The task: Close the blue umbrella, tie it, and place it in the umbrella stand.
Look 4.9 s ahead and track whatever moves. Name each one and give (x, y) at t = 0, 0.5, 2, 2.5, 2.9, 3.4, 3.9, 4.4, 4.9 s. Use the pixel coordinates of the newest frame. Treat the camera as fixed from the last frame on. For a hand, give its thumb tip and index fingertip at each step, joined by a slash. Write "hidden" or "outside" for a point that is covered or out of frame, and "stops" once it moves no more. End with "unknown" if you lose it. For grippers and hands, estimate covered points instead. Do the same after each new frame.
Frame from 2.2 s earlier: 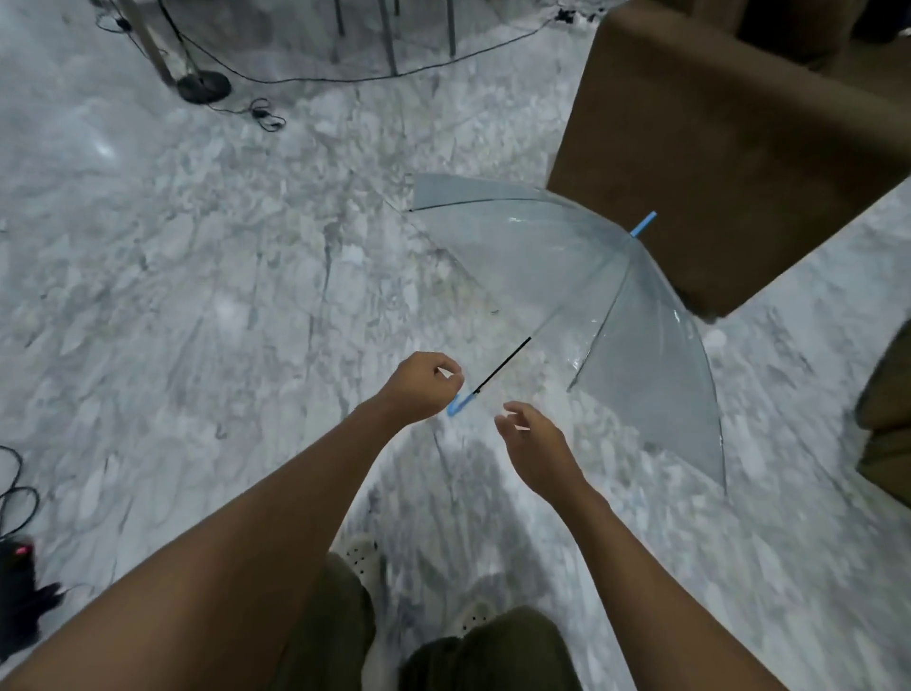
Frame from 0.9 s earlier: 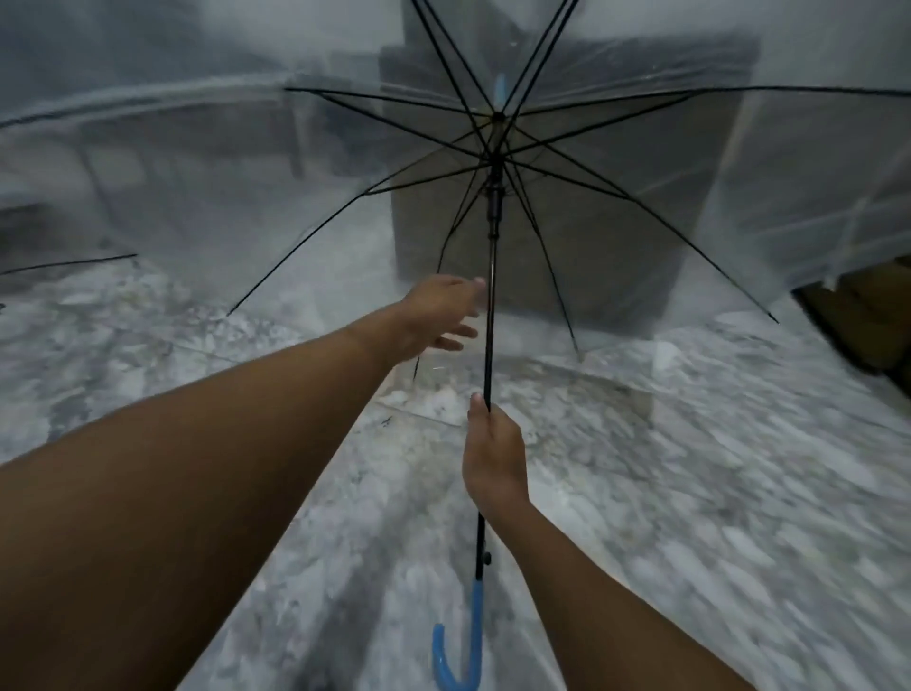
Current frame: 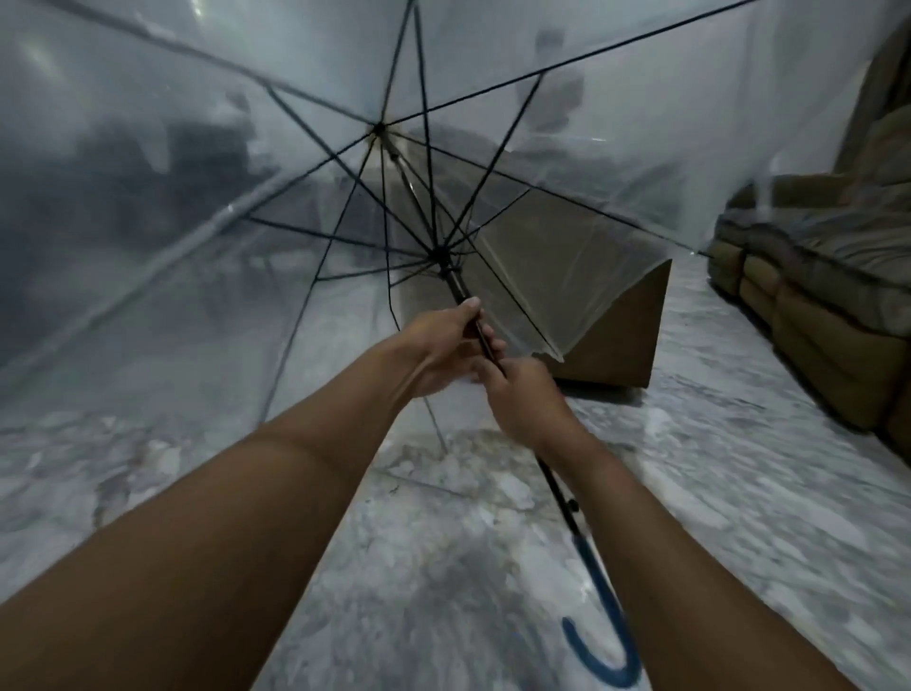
translucent blue umbrella: (434, 242) (396, 222) (492, 254) (485, 253) (472, 253) (436, 235) (404, 226) outside hidden
left hand: (474, 300)/(485, 320) (421, 267)/(428, 276) (511, 336)/(529, 346) (492, 394)/(509, 416) (381, 188)/(355, 214) (467, 229)/(422, 263) (454, 240)/(432, 245) outside unknown
right hand: (482, 359)/(472, 382) (438, 427)/(451, 418) (501, 372)/(495, 395) (512, 371)/(503, 400) (506, 392)/(516, 413) (504, 410)/(517, 441) (644, 223)/(640, 256) outside unknown

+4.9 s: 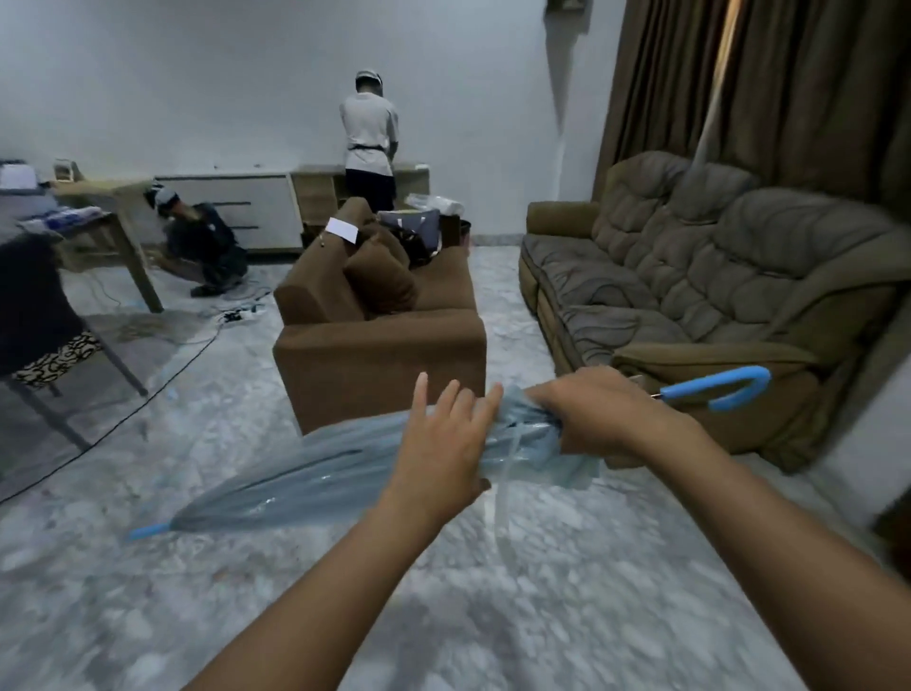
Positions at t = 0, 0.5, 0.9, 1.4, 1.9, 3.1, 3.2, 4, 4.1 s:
translucent blue umbrella: (399, 463) (647, 486) (777, 568) (800, 600) (869, 616) (826, 588) (811, 578) (835, 598) (842, 600)
left hand: (491, 478)/(496, 385) (652, 474)/(636, 424) (783, 529)/(742, 439) outside/(821, 423) outside/(837, 418) (889, 484)/(865, 409) (895, 484)/(877, 429) outside/(867, 441) outside/(844, 435)
right hand: (538, 438)/(536, 417) (865, 492)/(889, 439) (844, 554)/(829, 581) outside/(892, 515) outside outside outside outside outside

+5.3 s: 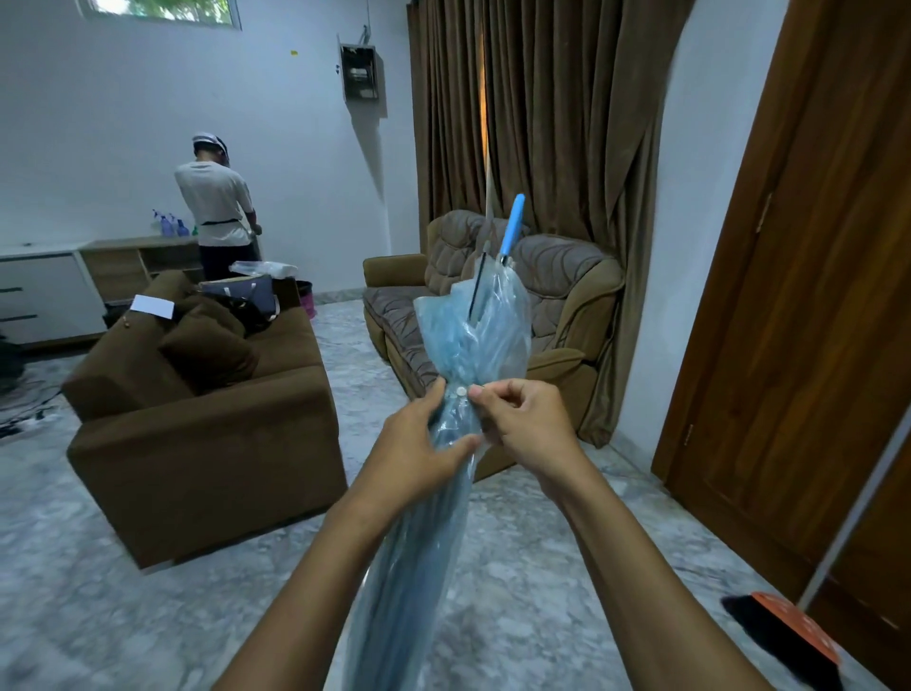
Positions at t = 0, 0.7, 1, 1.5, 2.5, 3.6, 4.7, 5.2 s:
translucent blue umbrella: (434, 499) (460, 484) (462, 484) (435, 489) (430, 503) (455, 466) (483, 478) (486, 480)
left hand: (481, 434)/(447, 367) (475, 417)/(459, 385) (469, 406)/(455, 376) (449, 412)/(445, 377) (474, 421)/(475, 365) (472, 412)/(467, 377) (481, 418)/(475, 379) (483, 405)/(480, 383)
right hand: (472, 386)/(470, 400) (487, 389)/(487, 405) (486, 387)/(499, 407) (482, 381)/(470, 396) (495, 382)/(486, 385) (474, 384)/(480, 382) (509, 390)/(504, 381) (500, 387)/(478, 393)

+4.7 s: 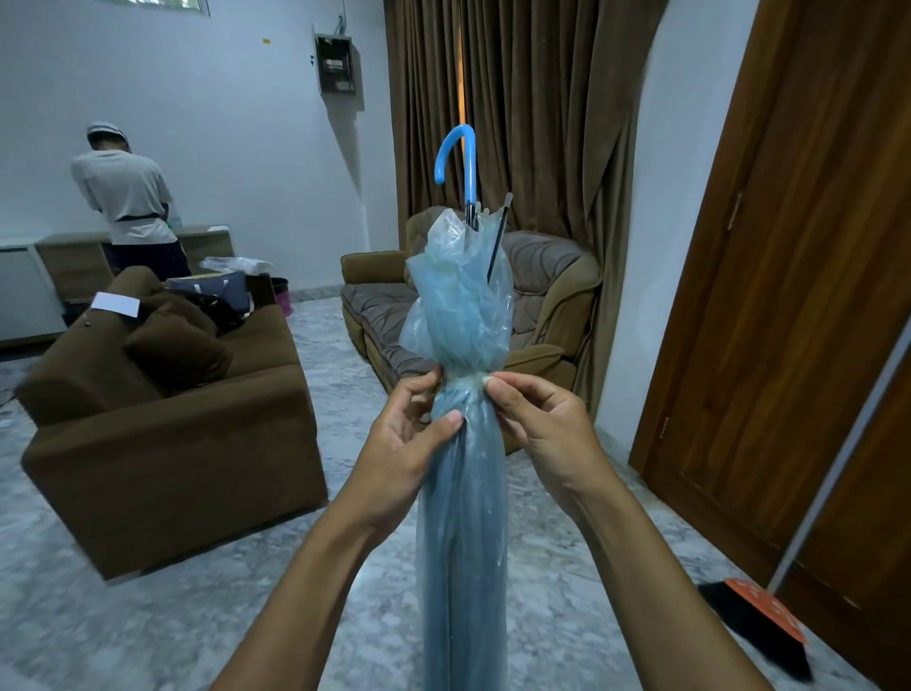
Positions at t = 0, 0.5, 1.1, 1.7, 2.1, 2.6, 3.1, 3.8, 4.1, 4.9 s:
translucent blue umbrella: (464, 477) (467, 479) (471, 483) (485, 476) (646, 529) outside outside outside hidden outside
left hand: (461, 416)/(455, 375) (464, 402)/(460, 380) (470, 389)/(476, 378) (484, 380)/(484, 385) (670, 444)/(645, 403) outside outside unknown
right hand: (490, 387)/(485, 377) (481, 383)/(459, 390) (486, 386)/(478, 393) (499, 398)/(502, 387) (677, 457)/(685, 436) outside outside unknown

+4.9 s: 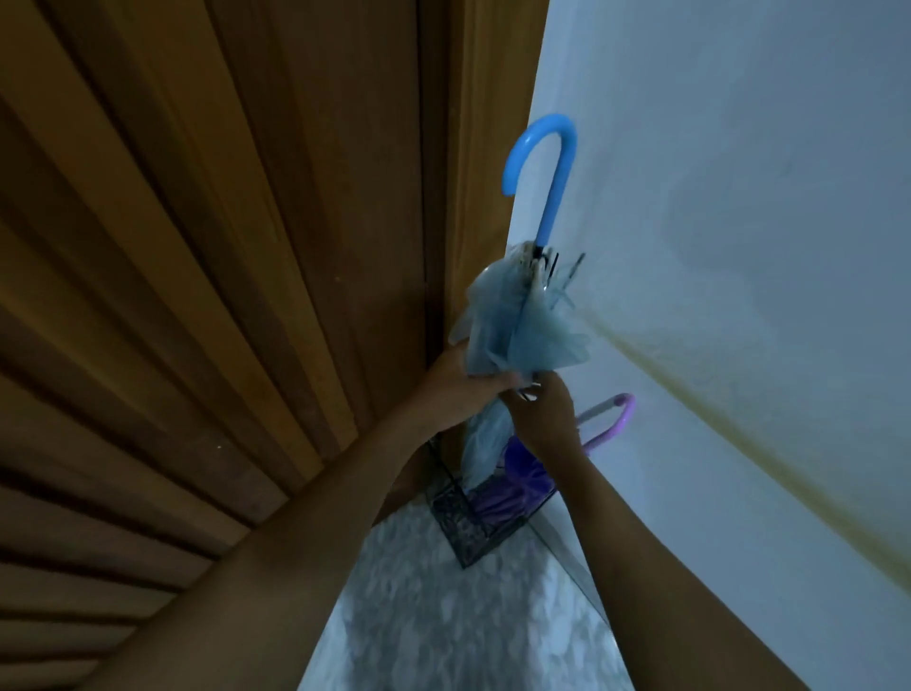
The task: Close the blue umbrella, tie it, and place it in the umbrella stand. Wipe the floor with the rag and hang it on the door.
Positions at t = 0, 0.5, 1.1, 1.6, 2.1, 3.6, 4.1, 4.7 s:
translucent blue umbrella: (508, 363) (480, 414) (479, 426) (481, 427) (486, 418) hidden hidden hidden
left hand: (525, 376)/(513, 350) (484, 419)/(477, 426) (472, 421)/(473, 419) (479, 396)/(484, 395) (477, 410)/(480, 392) unknown
right hand: (503, 383)/(511, 378) (485, 443)/(483, 447) (492, 435)/(488, 427) (501, 415)/(495, 412) (502, 426)/(501, 408) unknown

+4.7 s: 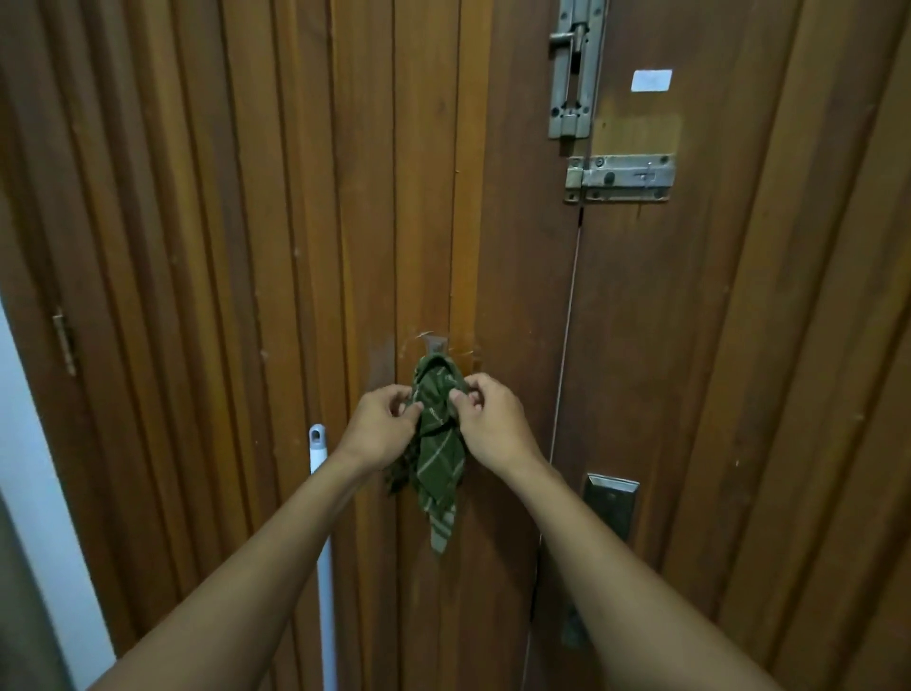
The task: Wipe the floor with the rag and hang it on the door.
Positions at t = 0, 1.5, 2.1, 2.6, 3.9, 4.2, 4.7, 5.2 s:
green patterned rag: (436, 435) outside outside outside outside outside outside outside
left hand: (422, 399)/(421, 394) outside outside outside outside outside outside outside
right hand: (453, 385)/(458, 383) outside outside outside outside outside outside outside

